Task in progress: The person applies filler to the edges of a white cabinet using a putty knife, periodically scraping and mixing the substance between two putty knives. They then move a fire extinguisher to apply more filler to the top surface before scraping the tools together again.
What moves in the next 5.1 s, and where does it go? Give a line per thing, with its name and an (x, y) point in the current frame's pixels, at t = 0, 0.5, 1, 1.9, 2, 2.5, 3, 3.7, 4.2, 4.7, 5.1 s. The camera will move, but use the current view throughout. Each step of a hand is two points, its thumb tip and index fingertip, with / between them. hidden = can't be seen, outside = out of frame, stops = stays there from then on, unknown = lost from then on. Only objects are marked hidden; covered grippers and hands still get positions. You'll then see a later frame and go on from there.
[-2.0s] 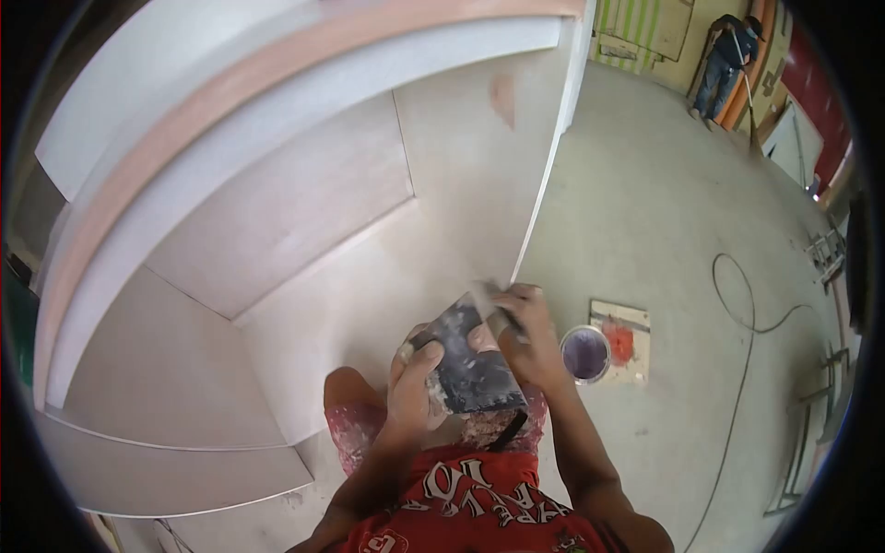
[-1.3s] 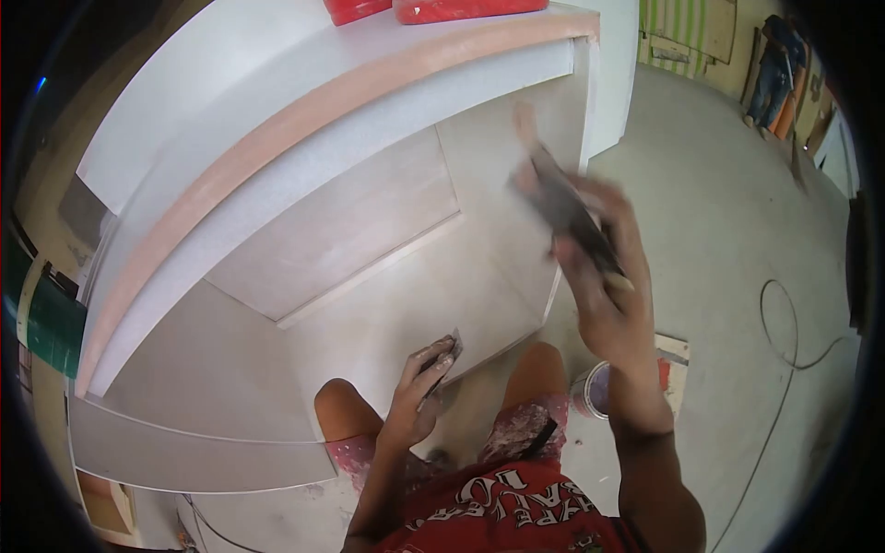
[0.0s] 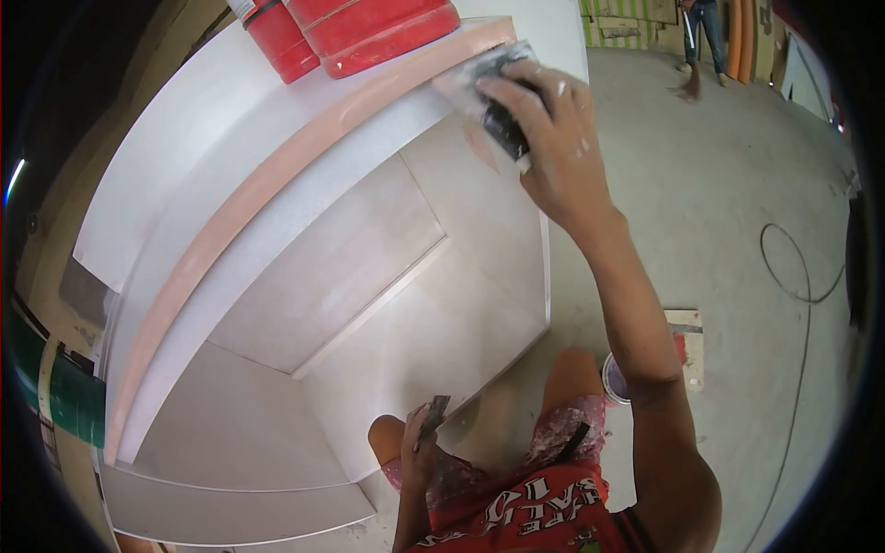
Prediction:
putty knife smeared with pink filler: (434, 416) (439, 410) (425, 428) (420, 417) (418, 417) (417, 415) (373, 435) (379, 412) (369, 430) (392, 405) (392, 395)
wide putty knife with pale wooden grip: (492, 100) (516, 97) (506, 271) (465, 74) (442, 86) (329, 187) (419, 347) (344, 146) (356, 416) (516, 52) (346, 141)
left hand: (433, 437)/(430, 411) (436, 428)/(425, 401) (368, 409)/(406, 402) (388, 412)/(407, 399) (389, 411)/(406, 398) (383, 406)/(404, 396) (333, 420)/(352, 389) (346, 401)/(369, 388) (340, 392)/(361, 375) (350, 396)/(381, 385) (351, 386)/(376, 371)
right hand: (522, 131)/(483, 88) (535, 125)/(513, 86) (529, 294)/(499, 255) (475, 127)/(484, 74) (456, 138)/(463, 80) (363, 234)/(340, 158) (460, 370)/(410, 341) (366, 198)/(362, 126) (392, 424)/(331, 406) (529, 98)/(531, 50) (371, 195)/(361, 120)

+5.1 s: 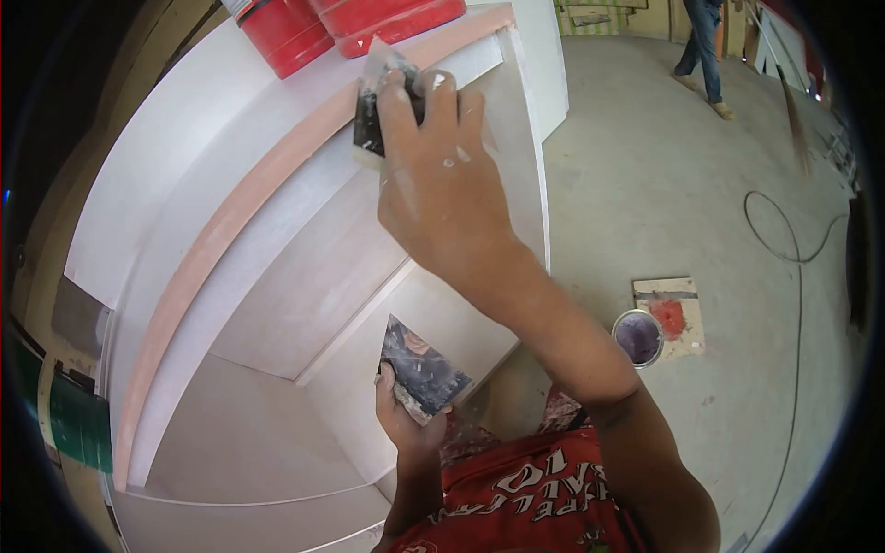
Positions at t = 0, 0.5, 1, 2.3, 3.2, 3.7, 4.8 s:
putty knife smeared with pink filler: (419, 369) (427, 373) (420, 377) (430, 379) (430, 389) (481, 336) (473, 322)
wide putty knife with pale wooden grip: (380, 102) (430, 123) (409, 114) (444, 58) (470, 322) (543, 320) (542, 333)
left hand: (376, 366)/(400, 347) (384, 367)/(403, 344) (382, 372)/(404, 353) (400, 376)/(417, 358) (380, 371)/(401, 346) (482, 361)/(501, 331) (467, 356)/(476, 317)
right hand: (402, 154)/(397, 82) (462, 167)/(439, 94) (438, 157)/(418, 92) (464, 106)/(468, 64) (495, 350)/(460, 320) (557, 328)/(548, 309) (559, 319)/(543, 302)

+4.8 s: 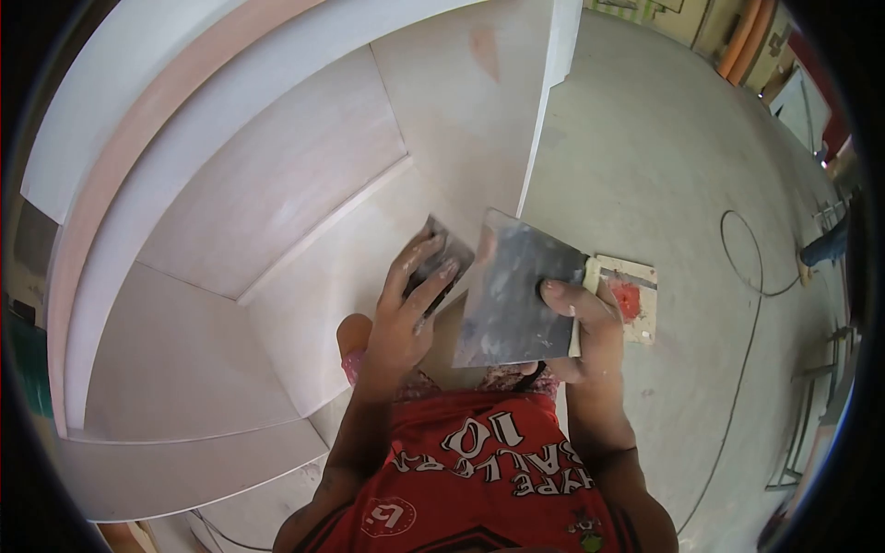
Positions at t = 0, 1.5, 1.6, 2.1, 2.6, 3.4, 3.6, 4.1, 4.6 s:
putty knife smeared with pink filler: (440, 263) (390, 309) (391, 310) (393, 307) (397, 302) (405, 302) (392, 308) (386, 306) (389, 225)
wide putty knife with pale wooden grip: (523, 292) outside outside outside outside outside outside outside (433, 298)
left hand: (426, 301)/(445, 257) (391, 330)/(390, 294) (391, 330)/(390, 293) (395, 329)/(396, 293) (394, 321)/(392, 283) (355, 293)/(371, 257) (371, 304)/(384, 285) (343, 298)/(373, 283) (420, 309)/(404, 257)
right hand: (547, 280)/(528, 256) outside outside (588, 1)/outside (486, 21)/outside (592, 26)/outside (544, 12)/outside (515, 11)/outside (471, 315)/(436, 275)

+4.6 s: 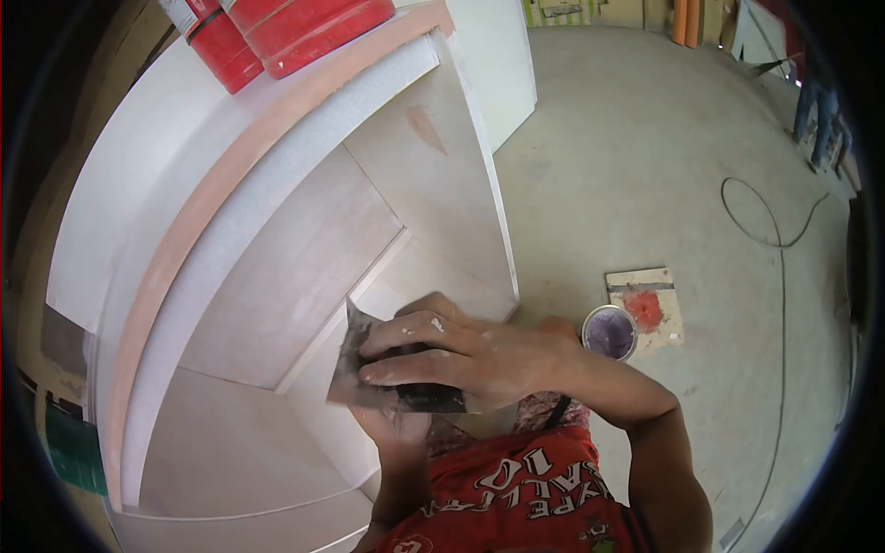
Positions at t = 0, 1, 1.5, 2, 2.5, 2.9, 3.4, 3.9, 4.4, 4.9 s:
putty knife smeared with pink filler: (355, 318) (385, 366) (350, 422) (370, 383) (378, 380) (379, 379) (421, 365) (422, 376) (418, 381) (432, 387)
wide putty knife with pale wooden grip: (387, 371) (330, 140) (404, 251) (381, 117) (452, 60) (485, 43) (501, 356) (482, 20) (493, 130) (510, 31)
left hand: (391, 379)/(375, 339) (342, 366)/(363, 342) (307, 399)/(320, 366) (329, 379)/(352, 360) (342, 377)/(359, 359) (344, 377)/(359, 357) (382, 354)/(410, 324) (389, 371)/(407, 352) (387, 379)/(408, 369) (388, 384)/(416, 351)
right hand: (433, 377)/(373, 356) (378, 176)/(344, 107) (424, 292)/(386, 258) (405, 70)/(398, 81) (478, 25)/(460, 37) (507, 23)/(494, 32) (521, 349)/(515, 338) (503, 61)/(490, 18) (523, 177)/(478, 120) (560, 70)/(505, 33)

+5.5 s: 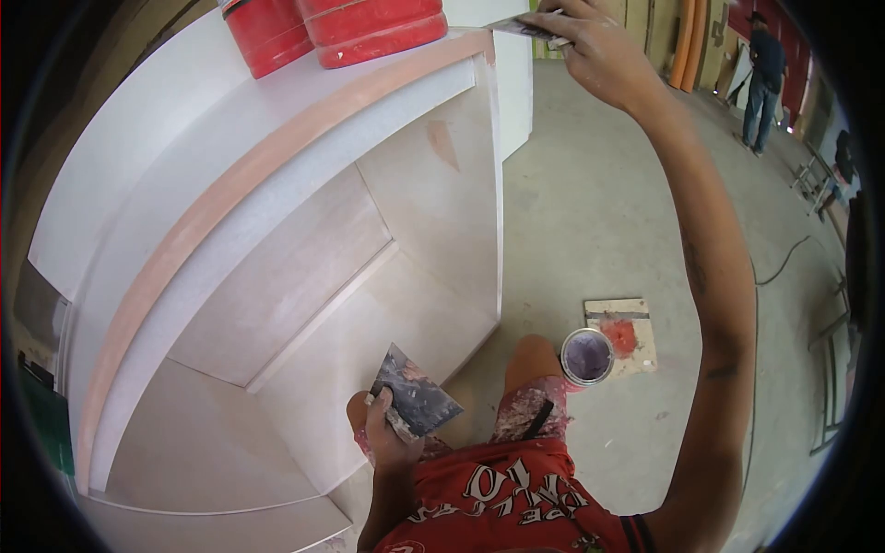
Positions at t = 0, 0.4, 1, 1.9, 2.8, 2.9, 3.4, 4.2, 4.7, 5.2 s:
putty knife smeared with pink filler: (413, 394) (416, 397) (434, 391) (496, 342) outside outside hidden outside outside outside
wide putty knife with pale wooden grip: (527, 28) (473, 45) (541, 355) (558, 347) outside outside hidden outside outside outside
left hand: (383, 390)/(403, 371) (385, 393)/(410, 374) (408, 369)/(431, 345) (480, 346)/(494, 334) outside outside unknown
right hand: (572, 37)/(541, 10) (530, 55)/(476, 31) (536, 338)/(552, 340) (564, 342)/(558, 358) outside (672, 10)/outside unknown

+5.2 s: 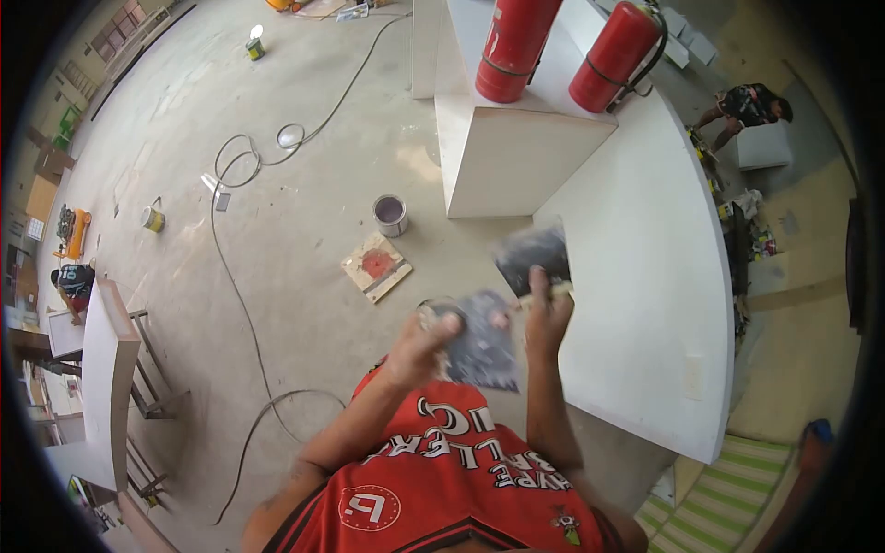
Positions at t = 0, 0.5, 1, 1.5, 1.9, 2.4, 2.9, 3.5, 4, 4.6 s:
putty knife smeared with pink filler: (477, 339) (387, 194) (382, 143) (378, 145) (378, 116) (391, 88) (379, 123) (378, 127) (368, 135) (366, 147)
wide putty knife with pale wooden grip: (534, 260) (442, 73) (452, 70) (452, 53) (423, 64) (436, 60) (450, 61) (445, 43) (444, 29) (446, 18)
left hand: (455, 315)/(481, 308) (371, 180)/(384, 184) (368, 133)/(381, 139) (363, 135)/(375, 141) (367, 111)/(380, 107) (377, 81)/(391, 85) (367, 116)/(377, 119) (366, 121)/(373, 123) (355, 130)/(364, 131) (353, 143)/(362, 145)
right hand: (533, 271)/(527, 287) (455, 84)/(457, 73) (462, 76)/(466, 73) (462, 57)/(464, 54) (416, 72)/(420, 76) (437, 67)/(441, 68) (459, 65)/(463, 63) (454, 45)/(457, 47) (455, 32)/(457, 34) (454, 19)/(457, 21)

